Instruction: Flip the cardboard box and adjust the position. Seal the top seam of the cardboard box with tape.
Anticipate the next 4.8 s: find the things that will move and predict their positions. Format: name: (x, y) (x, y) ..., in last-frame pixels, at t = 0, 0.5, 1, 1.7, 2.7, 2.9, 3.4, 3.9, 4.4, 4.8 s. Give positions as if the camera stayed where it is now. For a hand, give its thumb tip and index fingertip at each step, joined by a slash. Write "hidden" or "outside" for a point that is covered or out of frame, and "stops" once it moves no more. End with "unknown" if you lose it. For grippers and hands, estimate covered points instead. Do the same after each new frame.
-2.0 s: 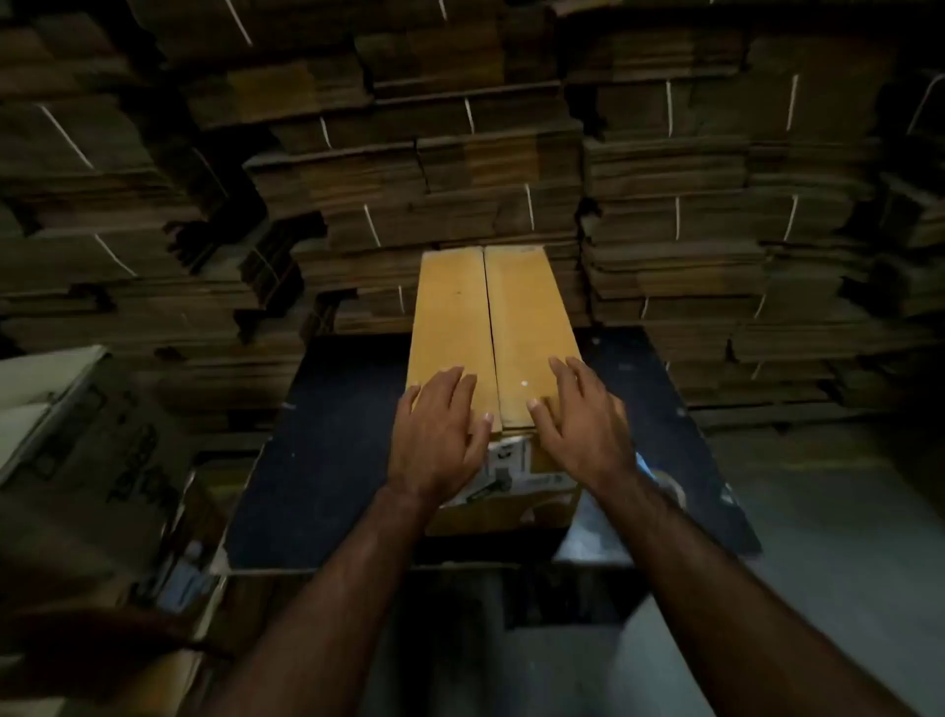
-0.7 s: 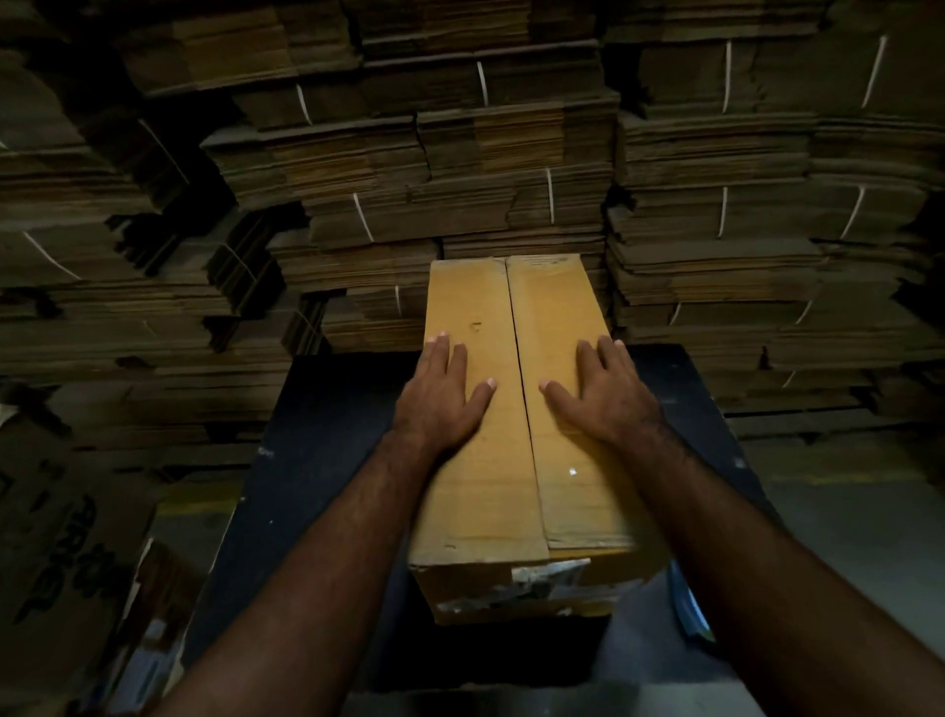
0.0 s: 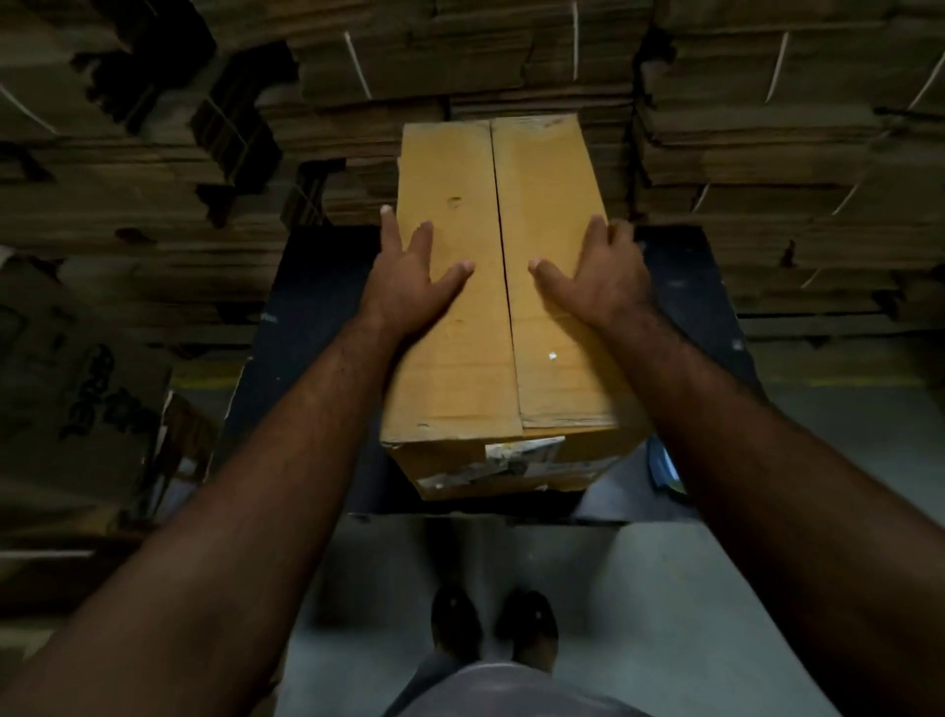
yellow-brown cardboard box: (508, 303) (458, 307) (455, 296) (466, 298) (474, 287) stops
blue tape dispenser with clear tape roll: (666, 470) (666, 470) (666, 470) (666, 470) (666, 470) (666, 470) (695, 437) (766, 358) (624, 131) (328, 236)
left hand: (469, 261)/(422, 218) (458, 318)/(354, 299) (364, 277)/(374, 264) (397, 277)/(393, 236) (354, 239)/(311, 211) (366, 242)/(330, 222) (586, 303)/(545, 257) (589, 304)/(549, 251) (431, 133)/(477, 189) (251, 142)/(294, 193)
right hand: (539, 258)/(602, 214) (481, 232)/(512, 189) (435, 219)/(466, 181) (435, 269)/(453, 230) (608, 243)/(639, 211) (633, 246)/(648, 219) (669, 437)/(699, 435) (735, 368)/(772, 340) (562, 176)/(607, 90) (355, 237)/(332, 183)

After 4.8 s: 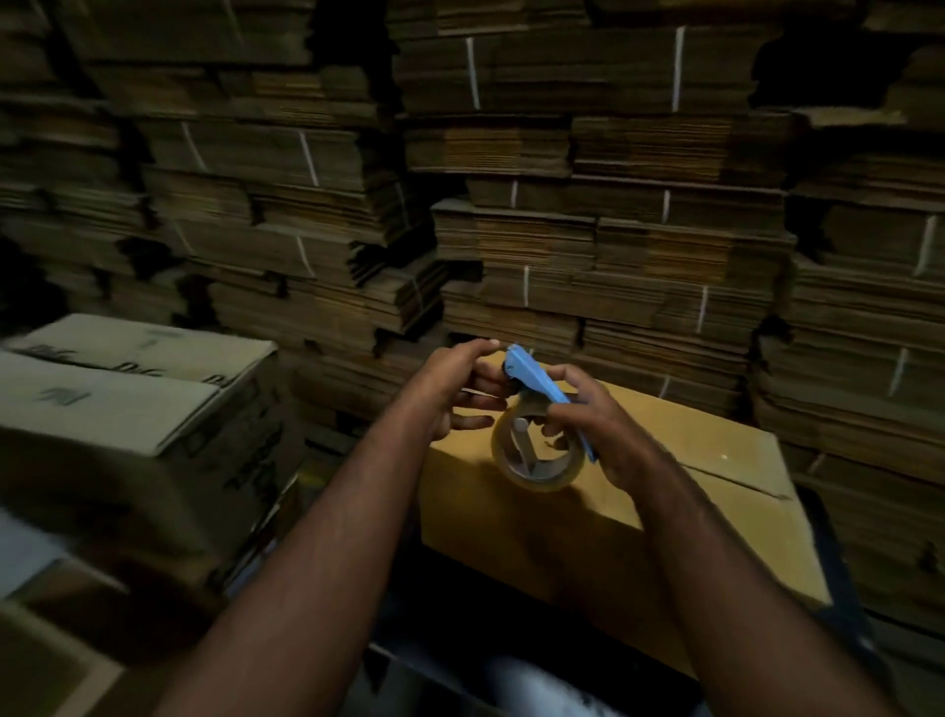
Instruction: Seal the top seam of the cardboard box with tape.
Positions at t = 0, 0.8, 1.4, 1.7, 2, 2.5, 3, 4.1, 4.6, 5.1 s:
blue tape dispenser with clear tape roll: (540, 421) (520, 382) (585, 378) (542, 378) (511, 366) (492, 369) (495, 371) (506, 377) (541, 393) (541, 395)
left hand: (499, 347)/(509, 381) (496, 348)/(493, 354) (489, 337)/(485, 343) (458, 352)/(453, 357) (446, 355)/(440, 361) (447, 383)/(447, 392) (444, 397)/(448, 392) (487, 409)/(466, 364) (494, 417)/(485, 383) (516, 441)/(491, 383)
right hand: (540, 421)/(534, 382) (508, 405)/(532, 349) (564, 400)/(575, 347) (518, 395)/(531, 352) (491, 386)/(505, 348) (484, 393)/(494, 363) (488, 395)/(497, 360) (480, 392)/(490, 363) (517, 407)/(524, 375) (518, 407)/(523, 373)

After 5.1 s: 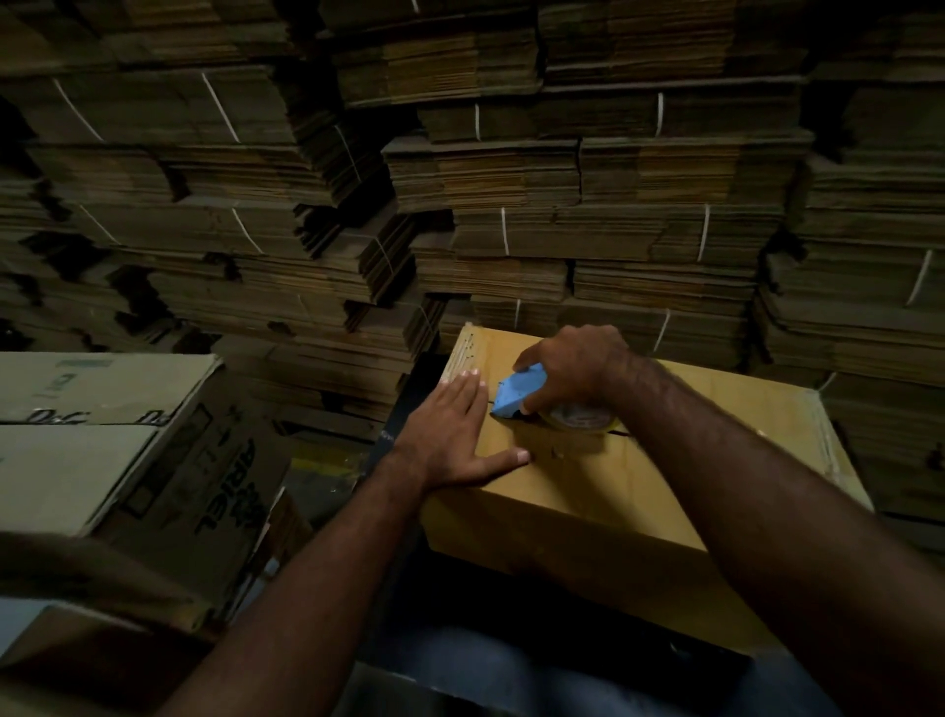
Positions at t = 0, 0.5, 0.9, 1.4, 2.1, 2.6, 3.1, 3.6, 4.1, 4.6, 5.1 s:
blue tape dispenser with clear tape roll: (546, 396) (609, 412) (617, 410) (614, 410) (676, 424) (670, 430) (670, 430) (727, 449) (726, 447) (692, 436) (756, 453)
left hand: (522, 451)/(482, 376) (521, 450)/(480, 376) (565, 445)/(518, 373) (569, 451)/(533, 378) (567, 473)/(529, 397) (621, 474)/(569, 396) (659, 495)/(595, 410) (656, 504)/(599, 411) (694, 526)/(637, 430) (678, 501)/(613, 409) (682, 508)/(622, 415)
right hand: (519, 408)/(519, 360) (576, 427)/(575, 376) (583, 421)/(581, 372) (584, 419)/(579, 374) (635, 438)/(626, 386) (636, 443)/(627, 392) (636, 443)/(631, 391) (690, 462)/(678, 403) (692, 458)/(677, 403) (658, 445)/(649, 396) (716, 466)/(706, 410)

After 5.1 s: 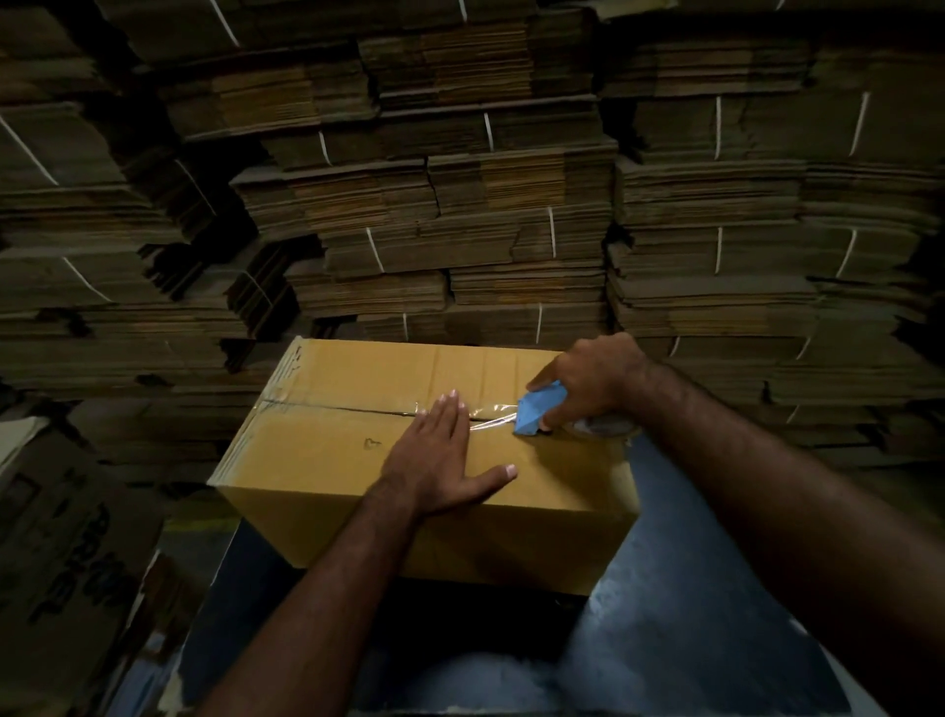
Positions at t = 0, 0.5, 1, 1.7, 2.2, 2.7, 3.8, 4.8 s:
blue tape dispenser with clear tape roll: (567, 409) (567, 414) (582, 416) (592, 413) (590, 403) (649, 418) (649, 447) (645, 482)
left hand: (514, 470)/(465, 399) (546, 473)/(501, 403) (531, 482)/(485, 407) (571, 492)/(507, 403) (561, 469)/(503, 394) (563, 469)/(499, 394) (595, 465)/(574, 403) (606, 469)/(580, 411)
right hand: (534, 427)/(530, 381) (532, 431)/(529, 387) (543, 429)/(535, 384) (553, 431)/(547, 384) (546, 414)/(541, 374) (611, 427)/(601, 387) (609, 449)/(613, 409) (612, 497)/(623, 458)

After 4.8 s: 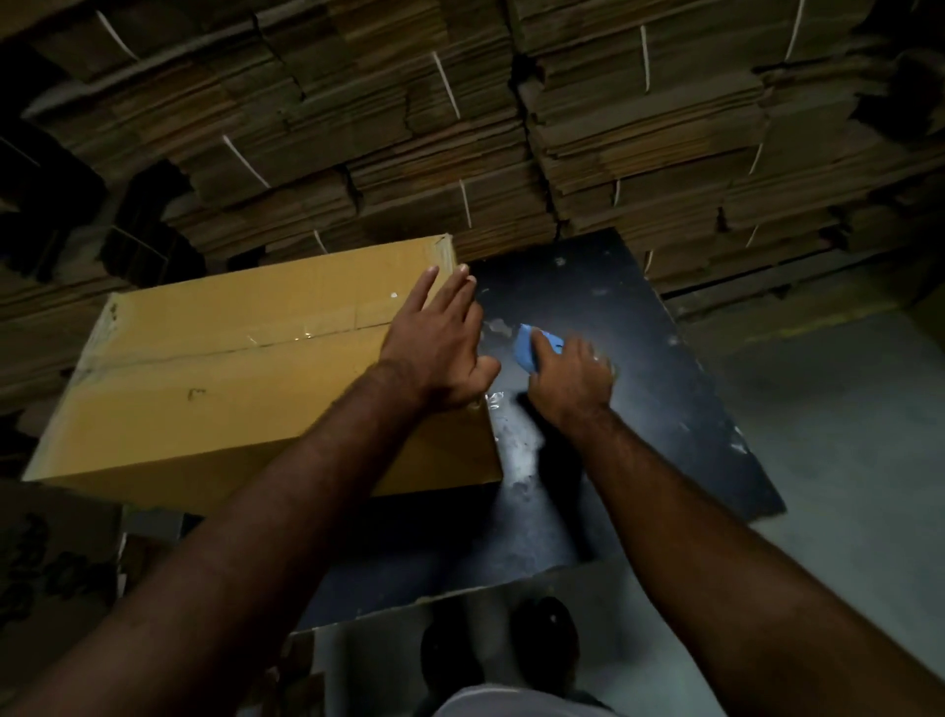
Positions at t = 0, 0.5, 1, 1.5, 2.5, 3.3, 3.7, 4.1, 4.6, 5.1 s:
yellow-brown cardboard box: (278, 377) (278, 377) (278, 377) (278, 377) (278, 377) (278, 377) (279, 375) (290, 380) (358, 371) (349, 396)
blue tape dispenser with clear tape roll: (554, 355) (616, 420) stops
left hand: (498, 354)/(472, 296) (505, 349)/(496, 291) (472, 361)/(454, 304) (459, 348)/(443, 298) (62, 408)/(58, 383) (66, 403)/(47, 371) (131, 404)/(100, 375) (210, 406)/(171, 406) (253, 355)/(245, 336) (294, 529)/(223, 469)
right hand: (533, 377)/(541, 333) (586, 445)/(589, 408) (444, 295)/(458, 276) (432, 284)/(444, 280) (27, 415)/(35, 373) (79, 369)/(91, 321) (210, 298)/(250, 257) (316, 296)/(330, 255) (396, 367)/(425, 315) (389, 497)/(443, 384)

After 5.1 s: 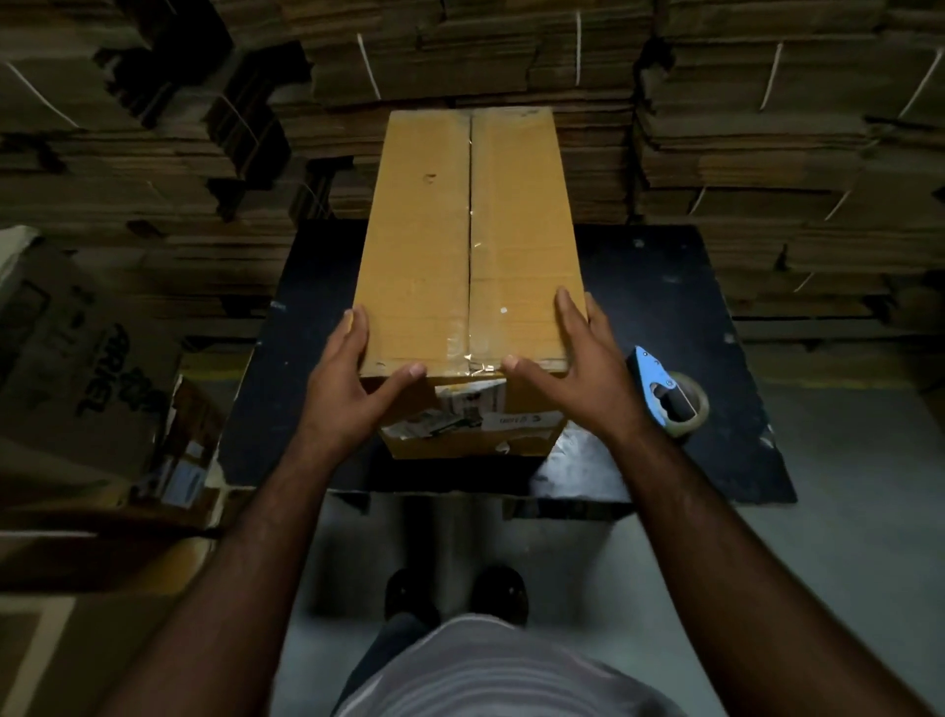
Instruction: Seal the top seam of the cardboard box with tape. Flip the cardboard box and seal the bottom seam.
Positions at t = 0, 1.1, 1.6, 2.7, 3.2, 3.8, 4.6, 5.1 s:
blue tape dispenser with clear tape roll: (666, 393) (641, 397) (495, 408) (509, 370) (599, 317) (480, 328) (453, 332) (444, 319)
left hand: (424, 362)/(358, 306) (389, 348)/(363, 288) (384, 257)/(411, 300) (372, 284)/(370, 304) (217, 320)/(220, 331) (330, 309)/(326, 282) (351, 268)/(402, 314) (404, 304)/(401, 338)
right hand: (508, 360)/(567, 286) (643, 404)/(687, 385) (477, 395)/(524, 339) (457, 371)/(457, 278) (563, 339)/(551, 256) (463, 309)/(456, 244) (447, 313)/(454, 246) (435, 294)/(456, 236)

